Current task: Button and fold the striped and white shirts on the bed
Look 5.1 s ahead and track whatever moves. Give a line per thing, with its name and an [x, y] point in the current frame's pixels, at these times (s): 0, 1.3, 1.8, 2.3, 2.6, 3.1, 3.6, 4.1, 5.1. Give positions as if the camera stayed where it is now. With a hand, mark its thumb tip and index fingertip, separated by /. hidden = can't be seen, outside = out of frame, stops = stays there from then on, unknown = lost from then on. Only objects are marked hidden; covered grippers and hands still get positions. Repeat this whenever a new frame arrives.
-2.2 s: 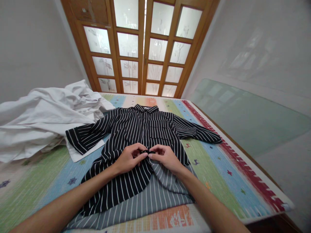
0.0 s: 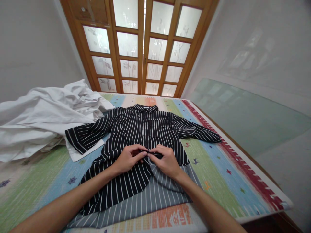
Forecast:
left hand: [147, 154]/[148, 152] [143, 153]/[146, 152] [141, 153]/[144, 153] [142, 152]/[145, 152] [143, 154]/[146, 153] [143, 158]/[149, 158] [143, 156]/[146, 156] [127, 142]/[130, 141] [140, 113]/[138, 109]
right hand: [149, 154]/[147, 154] [150, 158]/[144, 155] [148, 158]/[145, 158] [148, 157]/[146, 155] [148, 157]/[148, 161] [149, 156]/[151, 164] [148, 178]/[150, 185] [159, 146]/[156, 147] [154, 114]/[157, 111]

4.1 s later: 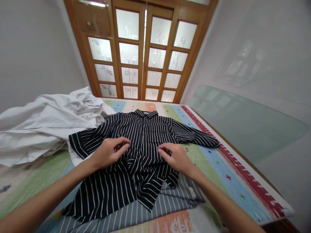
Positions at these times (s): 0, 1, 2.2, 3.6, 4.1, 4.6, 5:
black shirt with white stripes: [143, 152] [143, 152] [143, 152] [145, 145] stops
left hand: [129, 146]/[131, 145] [140, 118]/[138, 114] [115, 153]/[119, 141] [65, 196]/[52, 209] [65, 199]/[71, 191] [66, 219]/[73, 201] [78, 207]/[92, 194]
right hand: [159, 151]/[157, 151] [154, 119]/[157, 116] [180, 145]/[177, 133] [211, 187]/[204, 177] [205, 177]/[212, 181] [210, 166]/[205, 170] [196, 164]/[191, 165]

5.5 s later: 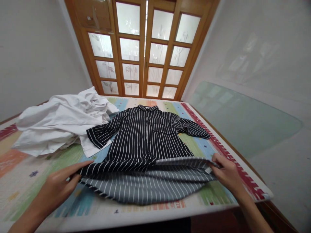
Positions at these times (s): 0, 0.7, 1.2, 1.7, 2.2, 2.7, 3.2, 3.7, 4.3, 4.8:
black shirt with white stripes: [148, 140] [148, 140] [146, 140] [148, 142] [148, 142] [147, 143] [147, 143] [147, 147] [148, 148] [149, 150]
left hand: [83, 173]/[91, 163] [114, 181]/[129, 178] [108, 177]/[126, 170] [119, 190]/[134, 187] [128, 209]/[136, 200] [140, 209]/[134, 211] [144, 222]/[135, 218] [113, 149]/[110, 152] [113, 133]/[111, 128] [115, 126]/[115, 123]
right hand: [207, 161]/[217, 168] [182, 175]/[180, 165] [177, 173]/[180, 172] [191, 211]/[183, 211] [180, 222]/[165, 197] [175, 185]/[173, 180] outside/[161, 231] [188, 160]/[190, 164] [186, 140]/[188, 146] [185, 131]/[185, 134]

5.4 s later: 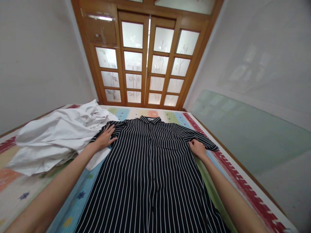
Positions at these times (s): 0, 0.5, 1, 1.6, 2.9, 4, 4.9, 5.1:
left hand: [116, 138]/[115, 130] [121, 136]/[119, 131] [127, 137]/[128, 134] [149, 148]/[154, 142] [155, 148]/[155, 140] [154, 146]/[157, 140] stops
right hand: [189, 142]/[190, 145] [189, 144]/[190, 146] [180, 162]/[180, 154] [196, 198]/[191, 176] unknown

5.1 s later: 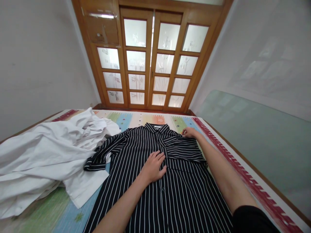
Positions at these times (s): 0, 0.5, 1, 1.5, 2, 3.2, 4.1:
left hand: [166, 166]/[167, 157] [166, 166]/[167, 156] [167, 166]/[167, 156] [166, 166]/[167, 156] [166, 166]/[167, 156] [157, 158]/[156, 153] [118, 132]/[119, 130]
right hand: [184, 137]/[182, 136] [186, 135]/[186, 135] [185, 132]/[187, 133] [188, 134]/[187, 133] [188, 132]/[186, 130] [162, 141]/[165, 136] [166, 139]/[166, 135]

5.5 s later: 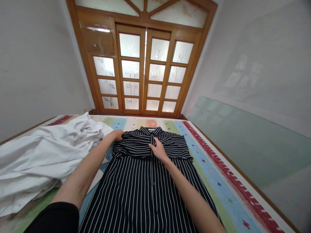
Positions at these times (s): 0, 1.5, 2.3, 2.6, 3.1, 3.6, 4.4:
left hand: [120, 139]/[123, 139] [110, 156]/[118, 151] [122, 135]/[123, 135] [119, 134]/[120, 135] [126, 135]/[127, 132] [134, 135]/[132, 135] [133, 133]/[130, 134]
right hand: [150, 144]/[150, 136] [150, 148]/[151, 143] [146, 151]/[147, 143] [145, 153]/[147, 142] stops

